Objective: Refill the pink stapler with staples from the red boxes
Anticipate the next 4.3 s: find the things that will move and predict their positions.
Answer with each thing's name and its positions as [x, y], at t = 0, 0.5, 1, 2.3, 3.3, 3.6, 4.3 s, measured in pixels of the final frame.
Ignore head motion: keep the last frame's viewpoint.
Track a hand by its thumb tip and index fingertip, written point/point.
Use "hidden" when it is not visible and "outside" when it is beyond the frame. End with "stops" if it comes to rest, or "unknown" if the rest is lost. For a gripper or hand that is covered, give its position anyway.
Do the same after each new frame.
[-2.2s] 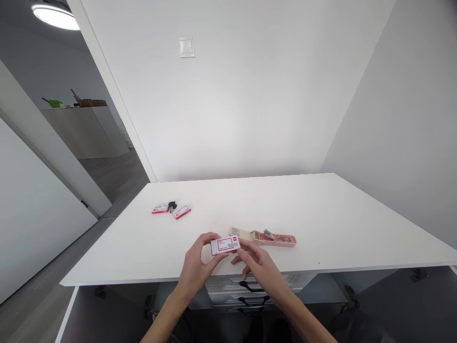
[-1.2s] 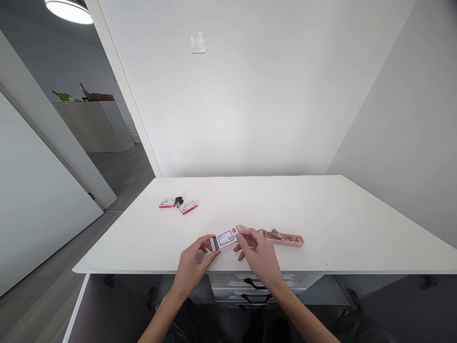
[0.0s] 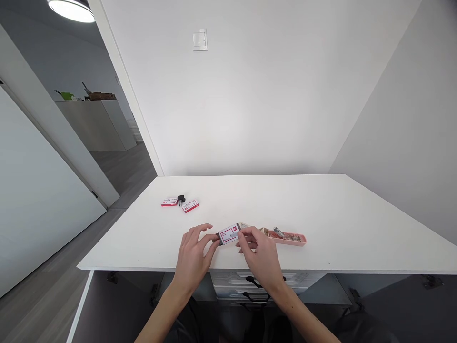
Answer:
red and white staple box: [228, 234] [230, 236] [232, 237] [232, 235] [230, 243] [230, 251] [195, 229]
strip of metal staples: [218, 239] [218, 241] [219, 242] hidden hidden [206, 236] [206, 236]
left hand: [216, 241]/[218, 241] [220, 240]/[224, 242] [213, 240]/[215, 246] [218, 237]/[219, 233] [230, 250]/[230, 227] [234, 267]/[232, 229] [201, 233]/[189, 221]
right hand: [240, 232]/[237, 238] [241, 234]/[238, 240] [242, 235]/[240, 240] [244, 230]/[242, 236] [237, 238]/[226, 227] [239, 241]/[226, 229] [331, 225]/[322, 226]

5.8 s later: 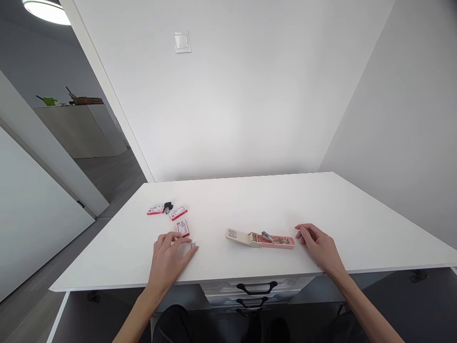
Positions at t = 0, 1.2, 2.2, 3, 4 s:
pink stapler: [261, 239] [263, 233] [252, 235] stops
strip of metal staples: [193, 245] [219, 233] hidden [237, 235] [242, 236]
left hand: [194, 247]/[191, 242] [218, 233]/[224, 230] [222, 225]/[226, 224] [240, 239]/[244, 233] [240, 238]/[243, 238]
right hand: [300, 229]/[295, 231] [279, 229]/[277, 230] [258, 234]/[263, 239] stops

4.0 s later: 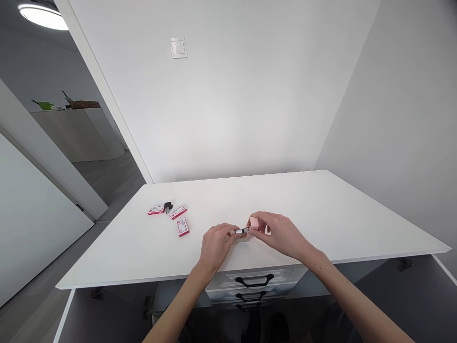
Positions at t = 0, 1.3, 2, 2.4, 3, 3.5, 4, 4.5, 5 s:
pink stapler: [250, 229] [248, 230] [244, 231] [237, 233] [231, 237] [230, 239] [238, 238] [245, 229] [246, 229]
left hand: [238, 233]/[240, 232] [238, 237]/[240, 232] [233, 234]/[235, 232] [232, 235]/[235, 234] [211, 241]/[215, 226] [207, 237]/[210, 228] [206, 237]/[212, 233] [189, 236]/[190, 240] [190, 229]/[184, 218]
right hand: [253, 229]/[257, 234] [250, 229]/[253, 233] [245, 227]/[247, 230] [237, 231]/[242, 236] [231, 236]/[235, 240] [235, 239]/[236, 240] [244, 240]/[240, 228] [253, 235]/[255, 228] [250, 240]/[249, 224]

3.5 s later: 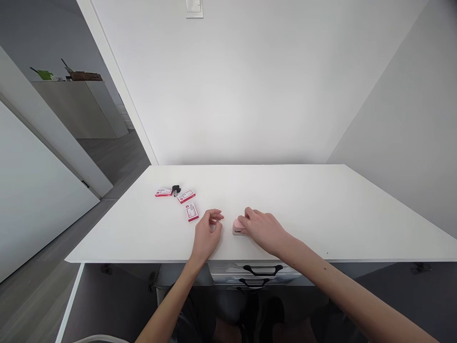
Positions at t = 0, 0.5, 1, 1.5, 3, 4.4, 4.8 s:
pink stapler: [241, 227] [250, 227] [257, 217] stops
red and white staple box: [192, 212] [192, 212] [192, 212] [193, 207] [266, 228] stops
red and white staple box: [186, 196] [186, 196] [186, 196] [186, 196] [186, 196] [274, 218] [292, 216]
left hand: [217, 223]/[221, 214] [217, 223]/[222, 219] [199, 220]/[199, 225] [199, 214]/[192, 202] [210, 204]/[206, 193] [250, 230]/[252, 208] [237, 220]/[237, 202]
right hand: [247, 227]/[247, 229] [258, 229]/[253, 216] [266, 224]/[267, 217] [263, 230]/[262, 213] [257, 237]/[262, 205] [261, 230]/[263, 205] [261, 229]/[263, 205]

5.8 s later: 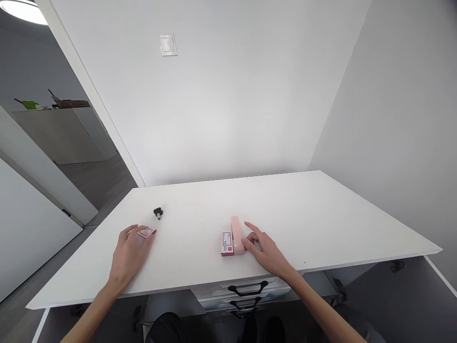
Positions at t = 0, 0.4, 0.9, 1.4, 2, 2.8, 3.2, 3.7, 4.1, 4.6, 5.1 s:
red and white staple box: [147, 232] [220, 241] [228, 239] stops
small black staple remover: [158, 212] [158, 212] [158, 212] [158, 212] [158, 212] [158, 212] [158, 212] [169, 209] [220, 216] [227, 222] [228, 224]
left hand: [153, 235]/[148, 230] [218, 252]/[217, 228] [229, 256]/[226, 225] [226, 257]/[220, 225] [227, 260]/[223, 229] [226, 253]/[223, 230] [167, 216]/[156, 209] [174, 211]/[170, 210] [219, 218]/[217, 210] [221, 218]/[225, 215] [218, 220]/[225, 216]

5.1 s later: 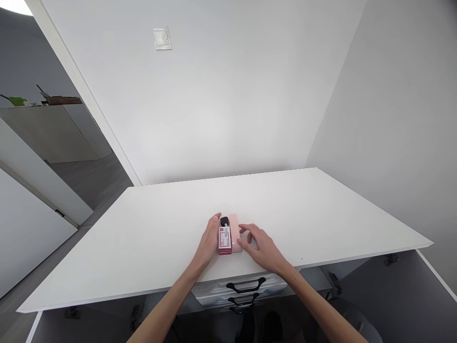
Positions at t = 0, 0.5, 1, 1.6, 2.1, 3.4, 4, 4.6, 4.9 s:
pink stapler: [234, 232] [234, 232] [235, 233] [259, 210] [297, 189] [298, 198] stops
red and white staple box: [225, 253] [225, 253] [228, 254] [260, 232] [298, 210] [293, 212] stops
red and white staple box: [225, 251] [225, 251] [228, 251] [261, 229] [299, 207] [293, 208] stops
red and white staple box: [225, 237] [225, 237] [227, 238] [258, 219] [298, 200] [294, 203] stops
small black staple remover: [225, 221] [225, 221] [225, 222] [252, 206] [292, 188] [283, 194] stops
left hand: [215, 219]/[222, 214] [217, 216]/[226, 213] [219, 218]/[227, 212] [248, 202]/[252, 199] [286, 182]/[290, 182] [180, 238]/[186, 240] stops
right hand: [241, 239]/[238, 229] [240, 240]/[237, 230] [241, 238]/[236, 225] [264, 212]/[256, 216] [303, 187]/[293, 193] [298, 225]/[302, 235] [297, 225]/[302, 235] [297, 224]/[301, 235] [299, 221]/[303, 233]

